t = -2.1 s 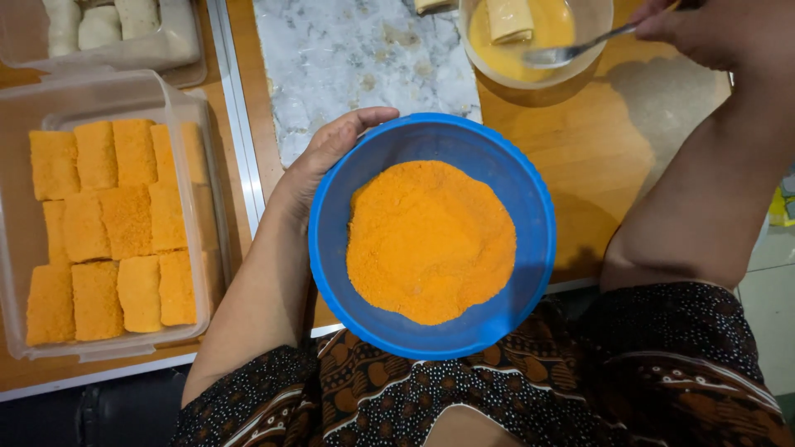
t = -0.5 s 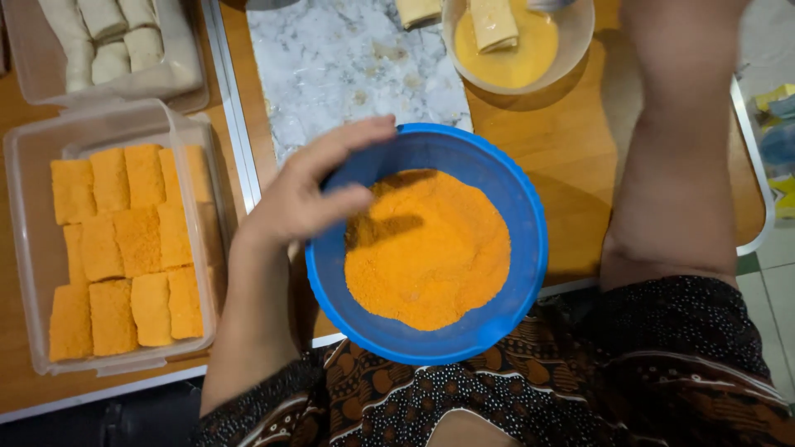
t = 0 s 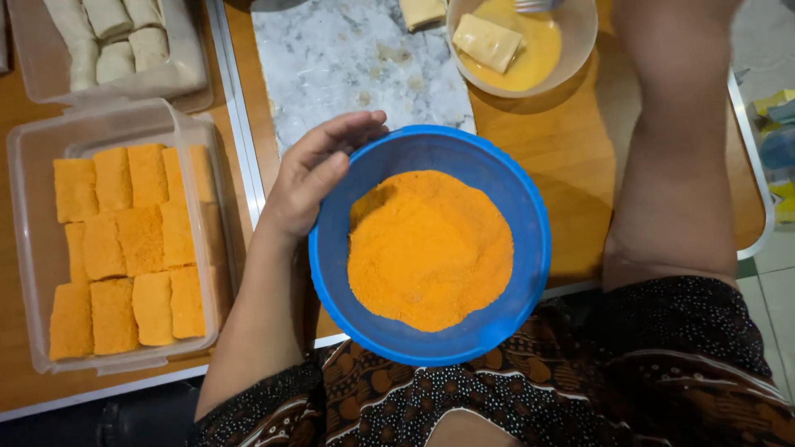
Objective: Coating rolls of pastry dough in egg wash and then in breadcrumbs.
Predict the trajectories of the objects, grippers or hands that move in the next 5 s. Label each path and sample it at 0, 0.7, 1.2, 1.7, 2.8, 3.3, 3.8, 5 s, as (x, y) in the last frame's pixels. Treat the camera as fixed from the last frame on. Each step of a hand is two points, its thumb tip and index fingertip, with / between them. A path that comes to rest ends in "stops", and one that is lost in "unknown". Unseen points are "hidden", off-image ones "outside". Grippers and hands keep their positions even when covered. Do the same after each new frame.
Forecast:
metal fork: hidden (566, 38) (615, 48) (680, 32) (588, 216) hidden hidden hidden
pastry dough roll: (487, 42) (472, 55) (470, 47) (508, 19) (442, 244) (435, 230) stops
left hand: (353, 166)/(373, 122) (335, 157)/(374, 124) (338, 156)/(379, 128) (340, 170)/(385, 133) (355, 170)/(392, 144) (339, 170)/(370, 134) (393, 235)/(396, 195) (379, 236)/(389, 232)

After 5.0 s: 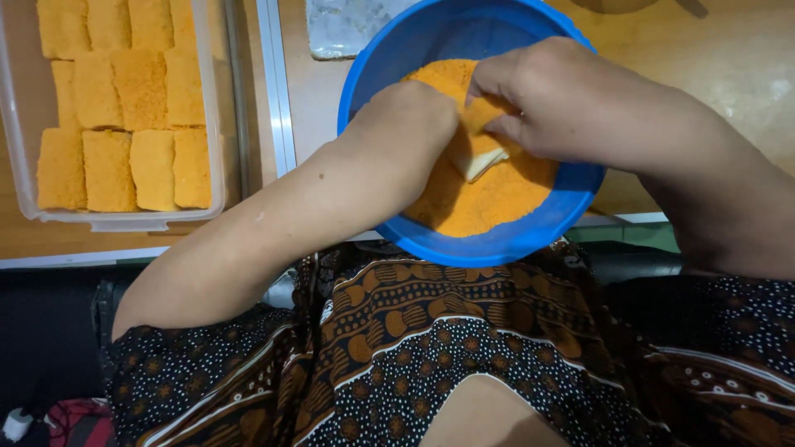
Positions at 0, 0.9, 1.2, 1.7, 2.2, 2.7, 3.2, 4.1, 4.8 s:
pastry dough roll: (476, 147) (476, 147) (476, 147) (481, 154) (475, 131) (475, 133) (451, 150) (487, 144) (479, 146)
left hand: (414, 142)/(426, 140) (398, 139)/(416, 125) (404, 145)/(445, 102) (441, 172)/(472, 135) (435, 148)/(447, 100) (434, 149)/(446, 96) (402, 172)/(404, 165) (427, 137)/(434, 97) (439, 143)/(461, 52)
right hand: (501, 131)/(495, 105) (512, 130)/(491, 96) (518, 146)/(483, 112) (520, 206)/(504, 129) (505, 146)/(502, 106) (499, 134)/(469, 77) (455, 190)/(423, 106) (457, 84)/(472, 79) (486, 189)/(471, 113)

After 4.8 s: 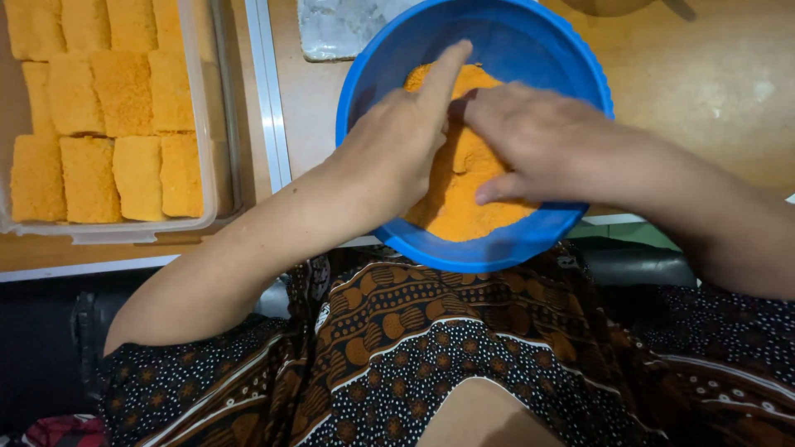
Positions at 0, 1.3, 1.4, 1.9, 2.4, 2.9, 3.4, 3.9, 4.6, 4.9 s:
pastry dough roll: (475, 149) (453, 135) (454, 136) (452, 140) (451, 145) (457, 138) (457, 138) (442, 142) (466, 120) (463, 127)
left hand: (435, 147)/(457, 55) (424, 58)/(426, 0) (423, 52)/outside (425, 42)/(436, 3) (428, 44)/(444, 3) (461, 37)/(462, 52) (448, 48)/(464, 56) (418, 50)/(416, 10) (448, 138)/(441, 52) (449, 184)/(449, 52)
right hand: (482, 194)/(467, 117) (459, 187)/(426, 96) (464, 190)/(437, 93) (470, 152)/(472, 130) (463, 171)/(465, 114) (472, 84)/(468, 70) (496, 95)/(477, 93) (459, 179)/(450, 117) (480, 172)/(453, 87) (477, 173)/(467, 103)

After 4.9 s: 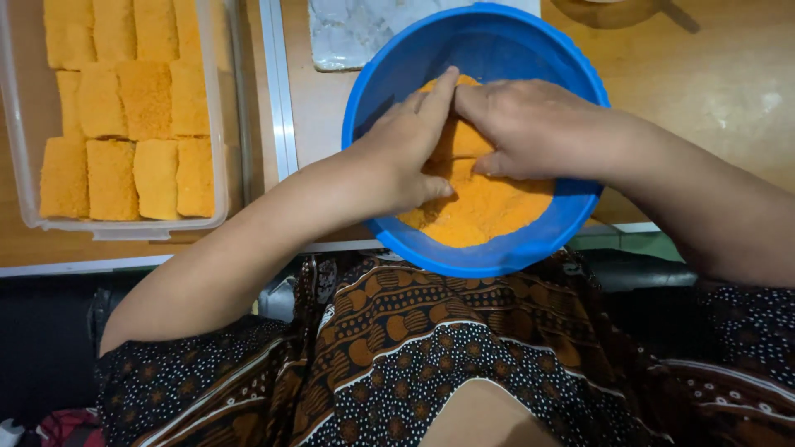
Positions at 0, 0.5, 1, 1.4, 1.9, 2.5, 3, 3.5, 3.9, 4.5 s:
pastry dough roll: (465, 134) (471, 113) (467, 142) (465, 148) (481, 158) (480, 160) (467, 157) (447, 157) (443, 149) (445, 150)
left hand: (452, 189)/(450, 63) (450, 150)/(447, 65) (454, 173)/(464, 119) (459, 186)/(457, 109) (465, 182)/(468, 132) (456, 170)/(461, 130) (460, 178)/(461, 131) (440, 177)/(433, 136) stops
right hand: (480, 178)/(468, 111) (475, 137)/(465, 108) (484, 176)/(460, 115) (486, 193)/(469, 131) (491, 189)/(486, 120) (502, 191)/(502, 131) (532, 177)/(525, 135) (504, 168)/(498, 148) (518, 168)/(489, 116) (528, 184)/(507, 83)

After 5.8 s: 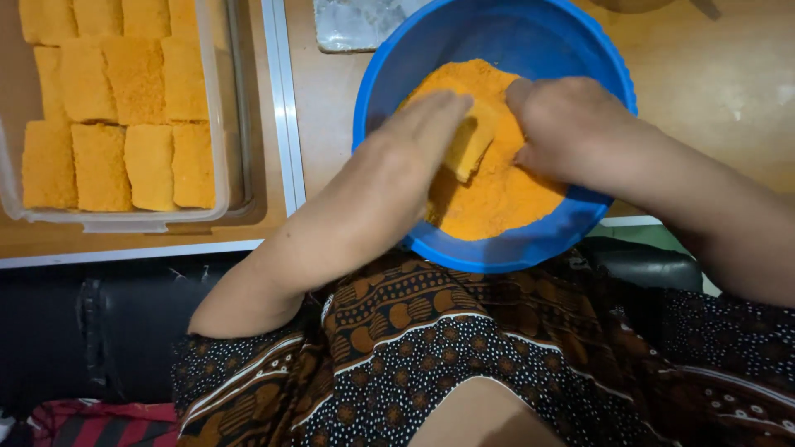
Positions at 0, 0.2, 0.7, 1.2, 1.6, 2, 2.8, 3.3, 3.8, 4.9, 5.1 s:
pastry dough roll: (465, 139) (457, 150) (457, 150) (457, 150) (457, 150) (457, 150) (443, 138) hidden hidden (459, 144) (445, 150)
left hand: (426, 166)/(459, 105) (418, 125)/(439, 74) (419, 125)/(443, 84) (423, 97)/(438, 56) (421, 89)/(433, 52) (401, 83)/(433, 57) (375, 73)/(427, 37) (365, 69)/(414, 33) (354, 71)/(410, 39) (362, 70)/(408, 35) (361, 70)/(409, 35)
right hand: (522, 157)/(526, 112) (523, 142)/(530, 105) (514, 153)/(496, 114) (507, 184)/(516, 129) (486, 176)/(489, 148) (473, 178)/(429, 142) (450, 201)/(422, 99) (445, 212)/(418, 116) (437, 246)/(391, 209) (472, 176)/(443, 113) (459, 192)/(423, 111)

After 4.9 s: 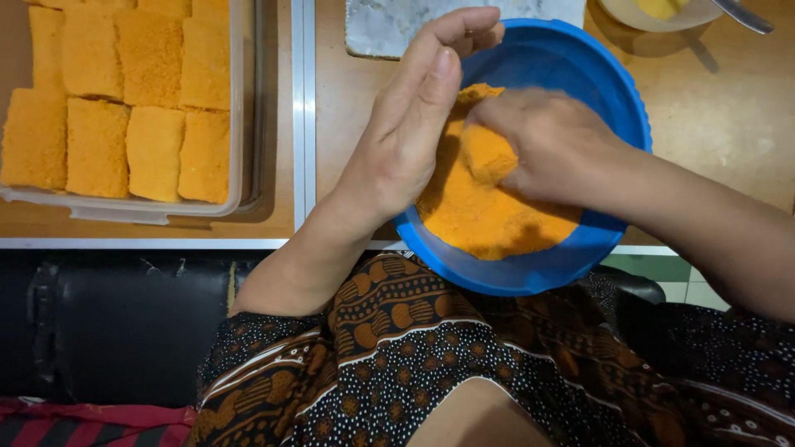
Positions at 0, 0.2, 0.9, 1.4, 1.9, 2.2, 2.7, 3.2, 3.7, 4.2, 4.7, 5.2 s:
pastry dough roll: (488, 151) (479, 155) (484, 148) (480, 141) (487, 158) (475, 165) (475, 165) (475, 165) (466, 166) (467, 158) (474, 152) (485, 181)
right hand: (498, 184)/(478, 120) (487, 198)/(464, 115) (490, 196)/(464, 93) (525, 150)/(516, 117) (497, 191)/(491, 127) (551, 206)/(530, 92) (532, 181)/(521, 130) (526, 169)/(519, 147) (467, 207)/(449, 122) (470, 210)/(451, 115) (491, 174)/(466, 115) (488, 211)/(474, 164)

